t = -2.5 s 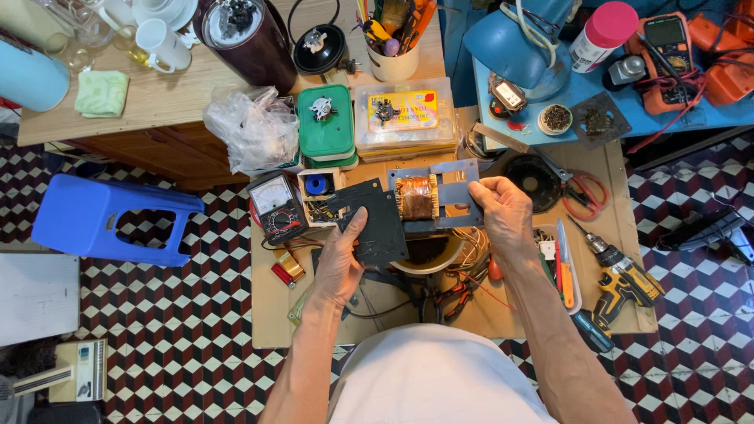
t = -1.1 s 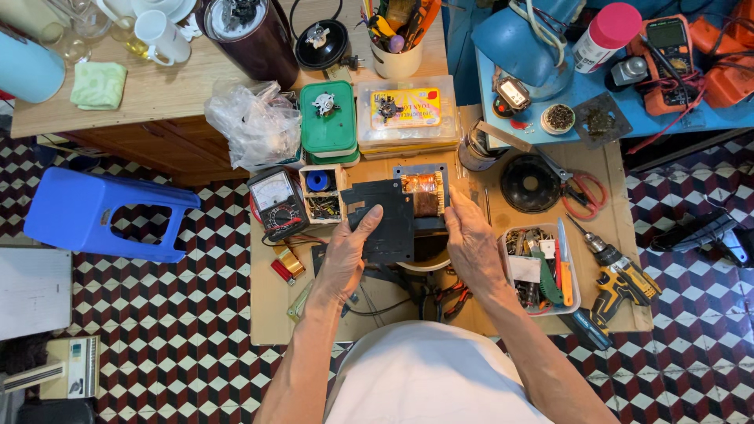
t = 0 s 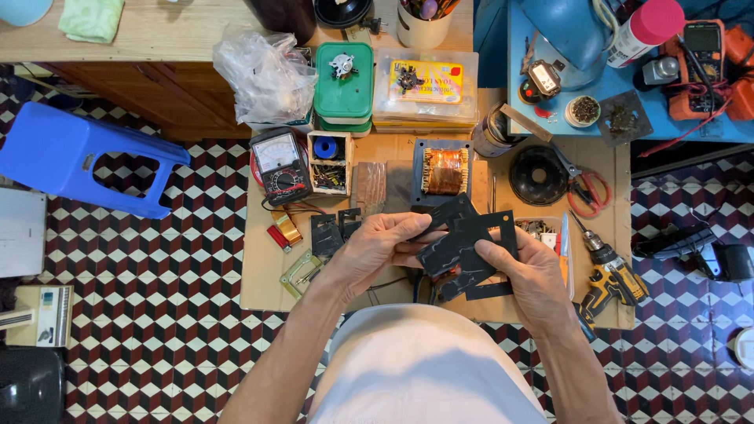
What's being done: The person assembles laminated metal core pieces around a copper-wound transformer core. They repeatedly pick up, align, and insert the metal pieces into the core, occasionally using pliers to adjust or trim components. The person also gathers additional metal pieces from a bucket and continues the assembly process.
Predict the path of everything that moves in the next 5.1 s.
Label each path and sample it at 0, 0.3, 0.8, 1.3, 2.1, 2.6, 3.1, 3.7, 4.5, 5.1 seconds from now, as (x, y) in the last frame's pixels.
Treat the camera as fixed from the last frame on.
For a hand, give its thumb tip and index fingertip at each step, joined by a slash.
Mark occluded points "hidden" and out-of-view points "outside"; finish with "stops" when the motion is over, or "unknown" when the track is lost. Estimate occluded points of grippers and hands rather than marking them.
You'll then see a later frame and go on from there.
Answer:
stack of dark E-shaped laminations: (467, 250) (471, 247) (460, 241) (455, 240) (453, 233) (456, 236) (496, 227) (556, 224) (549, 229) (545, 227)
E-shaped steel lamination: hidden hidden hidden hidden hidden (400, 218) (346, 204) (422, 171) (422, 172) (431, 172)
left hand: (422, 218)/(442, 226) (423, 225)/(438, 231) (398, 232)/(412, 234) (398, 218)/(402, 231) (407, 240)/(424, 238) (407, 227)/(401, 226) (340, 191)/(350, 191) (408, 167)/(417, 162) (408, 166)/(412, 155) (416, 173)/(417, 163)
right hand: (485, 244)/(480, 238) (491, 244)/(485, 235) (484, 241)/(483, 235) (480, 231)/(480, 220) (482, 230)/(480, 218) (473, 242)/(476, 222) (512, 224)/(517, 210) (570, 227)/(576, 222) (563, 233)/(570, 217) (561, 231)/(569, 216)

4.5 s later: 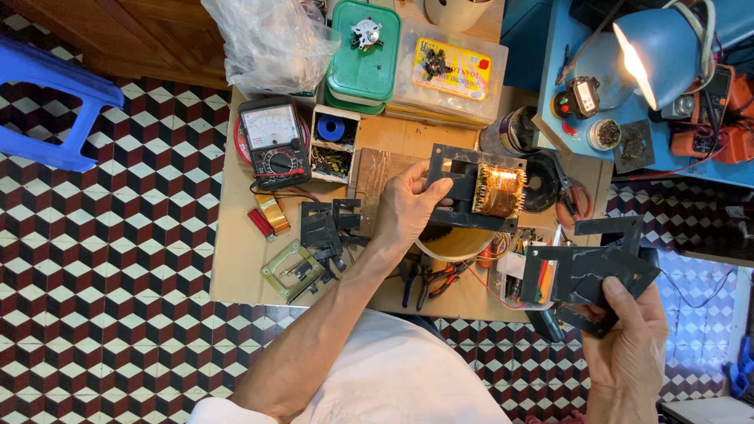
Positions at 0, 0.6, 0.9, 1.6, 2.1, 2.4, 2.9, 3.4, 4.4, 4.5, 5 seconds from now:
stack of dark E-shaped laminations: (593, 273) (586, 270) (572, 259) (524, 279) (545, 318) (544, 321) (513, 292) hidden hidden hidden hidden
E-shaped steel lamination: hidden hidden hidden hidden hidden hidden (598, 310) (571, 231) (541, 213) (541, 213) (534, 209)
left hand: (448, 181)/(447, 165) (455, 190)/(449, 174) (469, 220)/(447, 169) (522, 267)/(524, 262) (514, 294)/(504, 261) (530, 315)/(509, 282) (516, 290)/(517, 285) (514, 295)/(508, 277) (509, 238)/(482, 201) stops
right hand: (611, 282)/(616, 264) (609, 280)/(614, 264) (600, 270)/(604, 253) (572, 278)/(556, 266) (580, 293)/(559, 280) (584, 291)/(565, 280) (617, 304)/(608, 294) (585, 230)/(579, 218) (556, 211)/(551, 196) (556, 211)/(550, 196) (550, 205)/(542, 192)

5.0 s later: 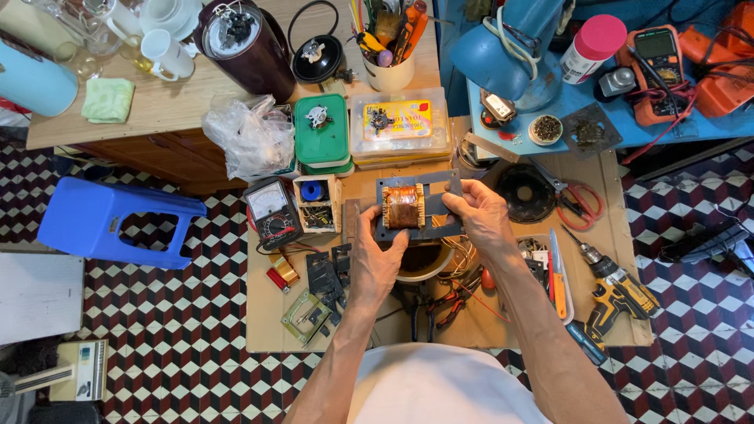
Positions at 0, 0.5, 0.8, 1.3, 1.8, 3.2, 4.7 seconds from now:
stack of dark E-shaped laminations: hidden hidden (527, 276) (527, 276) (527, 276) (530, 288) (374, 202)
E-shaped steel lamination: hidden hidden hidden hidden hidden (585, 276) (491, 226)
left hand: (406, 232)/(380, 208) (407, 230)/(381, 205) (408, 230)/(382, 205) (397, 237)/(378, 199) (392, 235)/(380, 200) (519, 299)/(506, 297) (347, 213)/(356, 212)
right hand: (447, 196)/(445, 188) (450, 198)/(451, 191) (448, 196)/(450, 189) (448, 203)/(447, 186) (460, 229)/(461, 208) (596, 276)/(599, 275) (498, 229)/(510, 204)

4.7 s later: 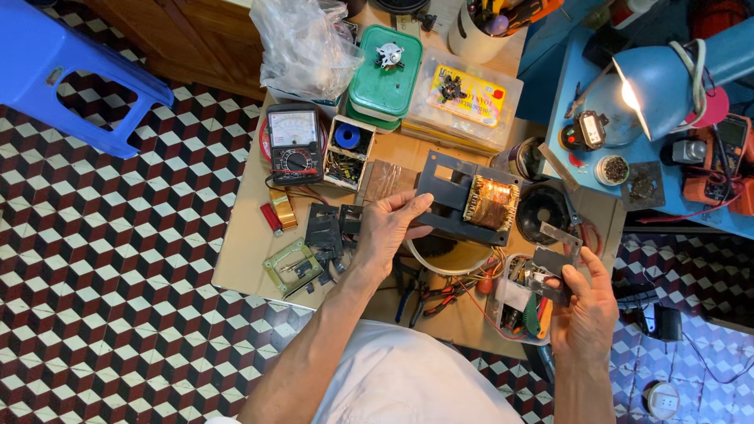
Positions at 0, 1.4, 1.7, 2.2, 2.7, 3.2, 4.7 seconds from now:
E-shaped steel lamination: (556, 261) (538, 225) (531, 225) (530, 225) (506, 225) hidden hidden
left hand: (426, 199)/(429, 198) (484, 258)/(454, 200) (484, 260)/(457, 201) (484, 256)/(457, 199) (474, 254)/(456, 197) (459, 247)/(431, 200) (322, 244)/(327, 234)
right hand: (570, 270)/(583, 247) (556, 230)/(563, 207) (546, 227)/(553, 205) (541, 227)/(550, 203) (529, 226)/(525, 203) (531, 237)/(528, 215) (375, 243)/(373, 225)

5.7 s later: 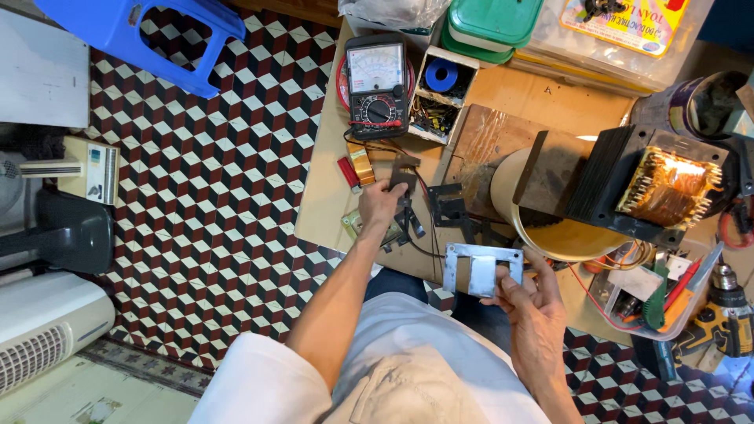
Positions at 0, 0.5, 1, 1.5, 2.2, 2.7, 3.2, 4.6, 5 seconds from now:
E-shaped steel lamination: (483, 271) (495, 272) (505, 277) (509, 278) (506, 278) outside outside (629, 335) (612, 347)
E-shaped steel lamination: (404, 179) (434, 183) (437, 185) (444, 192) (448, 187) (444, 170) (469, 180) (536, 335) (521, 360)
left hand: (407, 187)/(400, 189) (401, 190)/(428, 187) (420, 200)/(434, 190) (425, 202)/(440, 197) (449, 220)/(443, 198) (461, 215)/(457, 200) (488, 227)/(478, 209) (581, 293)/(567, 315) (577, 332)/(576, 338)
right hand: (510, 279)/(524, 249) (534, 287)/(541, 253) (547, 303)/(550, 282) (555, 303)/(555, 290) (552, 306)/(549, 279) outside outside (750, 338)/(724, 315) (638, 340)/(623, 330)

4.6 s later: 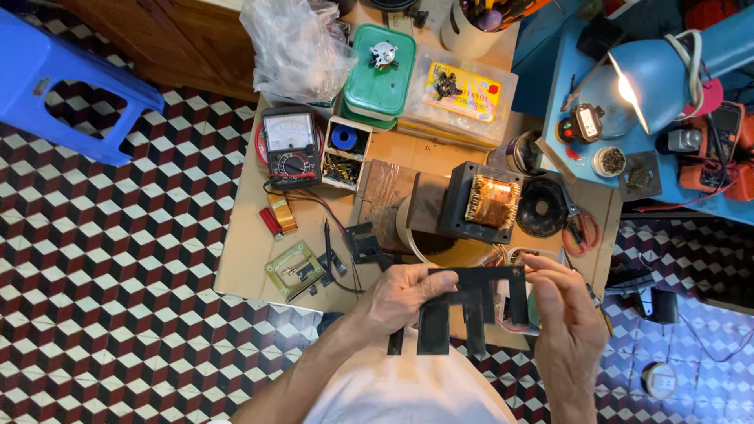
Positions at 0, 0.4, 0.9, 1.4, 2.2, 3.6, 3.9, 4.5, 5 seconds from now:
E-shaped steel lamination: (485, 300) (486, 318) (588, 287) (599, 291) (555, 254) (531, 242) (521, 253) (547, 246) (543, 290)
E-shaped steel lamination: (431, 316) (422, 334) (421, 196) (453, 198) (459, 199) (470, 201) (476, 203) hidden hidden
left hand: (451, 276)/(450, 299) (450, 301)/(456, 310) (399, 191)/(416, 185) (433, 194)/(436, 187) (442, 199)/(437, 189) (448, 218)/(438, 191) (484, 244)/(459, 192) (487, 248)/(469, 187) (475, 238)/(512, 189)
right hand: (542, 284)/(531, 275) (498, 308)/(491, 306) (616, 286)/(599, 295) (624, 293)/(608, 300) (580, 256)/(567, 249) (559, 247)/(544, 242) (544, 250)/(530, 246) (567, 247)/(545, 239) (558, 301)/(549, 291)

